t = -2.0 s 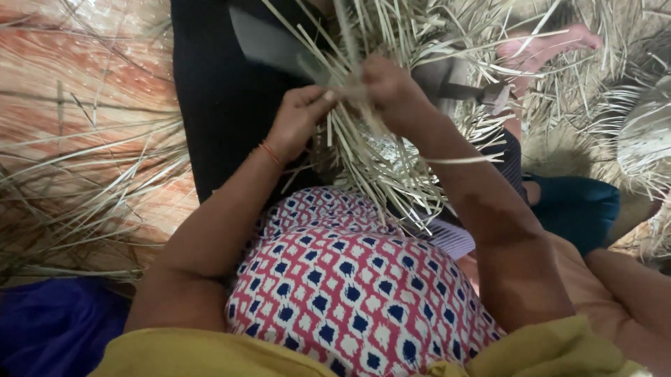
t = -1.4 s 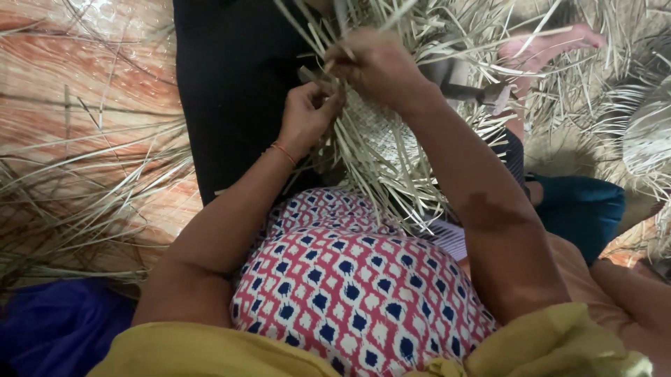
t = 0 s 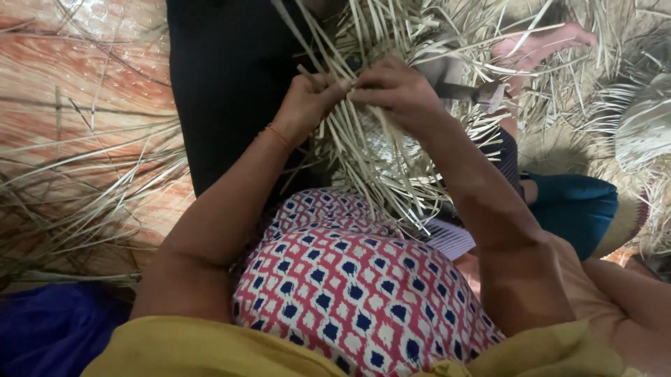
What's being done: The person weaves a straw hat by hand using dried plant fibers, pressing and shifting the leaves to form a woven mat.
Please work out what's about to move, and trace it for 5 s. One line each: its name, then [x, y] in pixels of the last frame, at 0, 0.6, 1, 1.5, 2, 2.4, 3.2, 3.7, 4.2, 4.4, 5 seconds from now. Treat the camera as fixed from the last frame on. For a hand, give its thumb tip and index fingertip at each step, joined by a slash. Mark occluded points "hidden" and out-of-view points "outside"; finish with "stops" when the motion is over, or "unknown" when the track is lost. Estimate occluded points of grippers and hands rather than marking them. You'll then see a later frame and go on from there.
left hand: [343, 82]/[343, 99] [343, 85]/[341, 92] [347, 86]/[347, 91] [352, 94]/[349, 94] [346, 82]/[350, 85] [350, 80]/[350, 89] [354, 84]/[350, 98] [352, 88]/[353, 89] [349, 86]/[353, 84] [356, 86]/[356, 88] [357, 80]/[357, 85]
right hand: [357, 98]/[350, 96] [354, 81]/[359, 81] [357, 87]/[358, 85] [351, 51]/[345, 35] [357, 83]/[357, 81] [366, 97]/[361, 92] [360, 76]/[370, 72] [366, 74]/[371, 70] [360, 71]/[363, 75] [357, 67]/[355, 58] [362, 96]/[361, 98]

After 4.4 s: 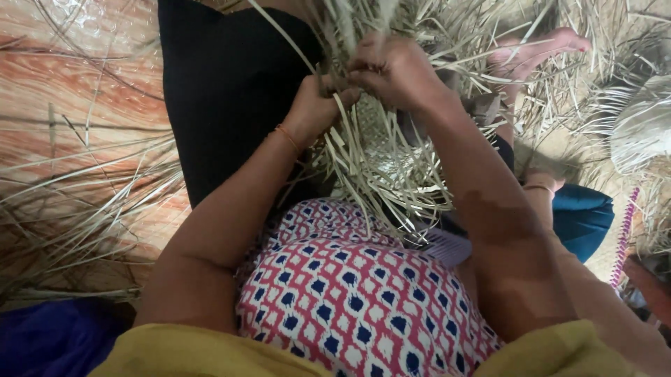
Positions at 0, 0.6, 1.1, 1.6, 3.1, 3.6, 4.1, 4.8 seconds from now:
partly woven straw hat: [394, 124] [394, 120] [393, 121] [391, 121] [389, 116] [401, 112] [405, 109] [365, 117]
left hand: [354, 95]/[354, 96] [355, 90]/[355, 94] [353, 88]/[356, 85] [353, 89]/[352, 90] [358, 81]/[351, 86] [334, 55]/[330, 80] [328, 76]/[342, 40] [377, 173]/[382, 161]
right hand: [355, 77]/[353, 69] [360, 106]/[360, 107] [362, 86]/[365, 80] [351, 28]/[353, 25] unknown

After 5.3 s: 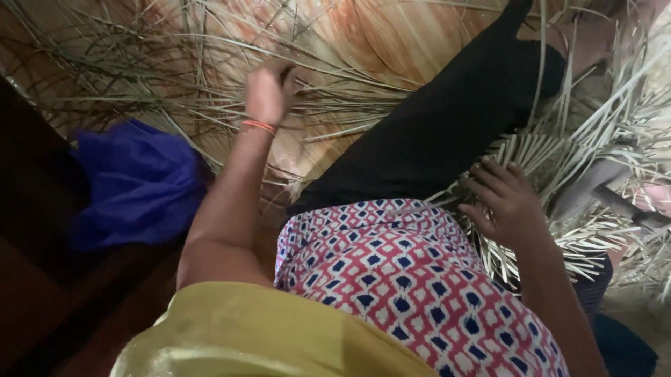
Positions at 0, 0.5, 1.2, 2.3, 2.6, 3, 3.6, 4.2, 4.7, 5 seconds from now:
partly woven straw hat: [571, 188] [566, 169] stops
left hand: [296, 75]/[295, 69] [264, 56]/[264, 47] [272, 69]/[273, 59] [332, 125]/[333, 118] [286, 97]/[291, 76] [298, 97]/[299, 92] [302, 109]/[304, 106] [320, 138]/[320, 119] [312, 115]/[313, 107] [311, 110]/[310, 106]
right hand: [461, 206]/[466, 179] [464, 207]/[466, 185] [463, 202]/[470, 196] [468, 199]/[468, 188] [470, 201]/[471, 189] [467, 200]/[469, 188] [467, 200]/[469, 187] stops

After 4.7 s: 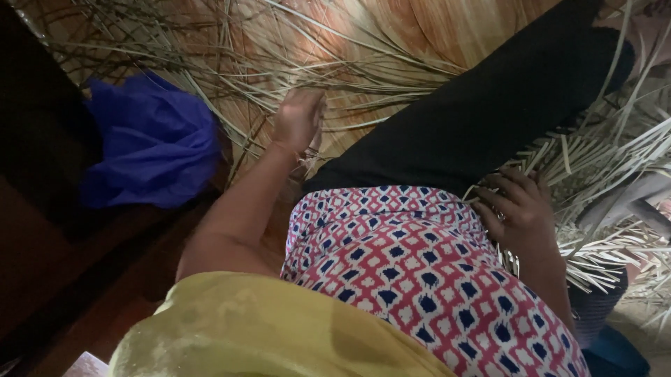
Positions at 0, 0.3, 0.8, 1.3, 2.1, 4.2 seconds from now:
partly woven straw hat: [592, 194] [592, 194] [592, 194] [592, 194] [592, 194] [637, 245]
left hand: [320, 103]/[322, 95] [319, 97]/[318, 93] [315, 101]/[312, 97] [324, 97]/[322, 97] [345, 90]/[342, 83] [385, 99]/[421, 83]
right hand: [475, 207]/[479, 193] [476, 207]/[480, 192] [473, 204]/[474, 189] [474, 203]/[477, 189] [477, 204]/[480, 189] [519, 244]/[534, 226]

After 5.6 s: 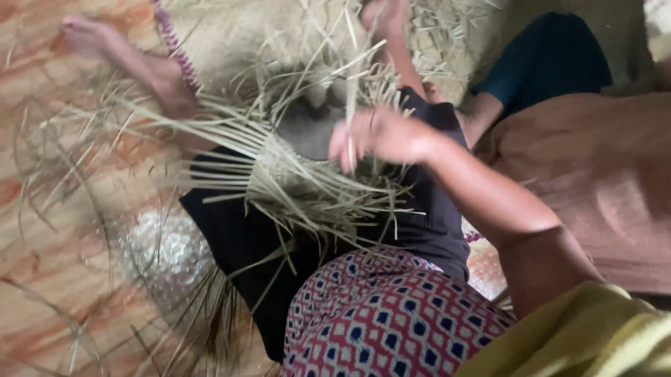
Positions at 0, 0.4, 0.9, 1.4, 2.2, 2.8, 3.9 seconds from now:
long dried straw strip: [351, 113] [350, 170] [364, 140] [299, 161] [276, 132] [255, 172] [247, 184]
left hand: [259, 362]/[259, 344] [320, 261]/[325, 242] [142, 263]/[152, 251] [209, 220]/[210, 218] [188, 255]/[196, 246] [221, 198]/[224, 188] [220, 201]/[218, 189]
right hand: [352, 148]/[340, 156] [338, 283]/[349, 311] unknown

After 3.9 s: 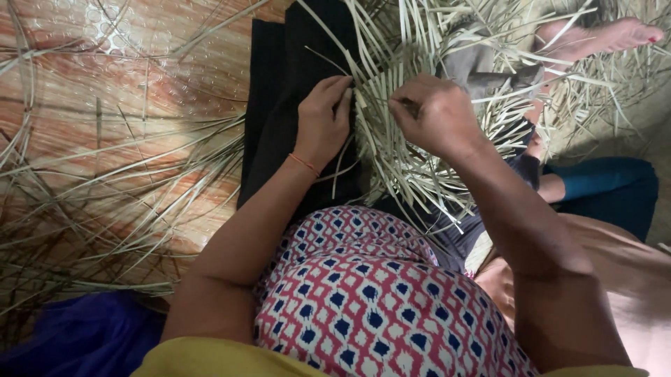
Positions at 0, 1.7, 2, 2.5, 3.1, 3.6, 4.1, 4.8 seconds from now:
partly woven straw hat: [430, 110] [427, 122] [423, 124] [420, 114] [425, 110] [424, 109] [435, 110] [439, 108]
long dried straw strip: [377, 92] [419, 52] [404, 57] [393, 62] [394, 55] [391, 57] [397, 60] [367, 77]
left hand: [346, 88]/[353, 75] [347, 89]/[353, 96] [347, 89]/[354, 95] [349, 88]/[351, 93] [351, 84]/[351, 88] [346, 86]/[352, 87] [351, 88]/[356, 85] [352, 91]/[356, 91]
right hand: [396, 104]/[397, 102] [473, 97]/[481, 37] [442, 87]/[412, 65] unknown

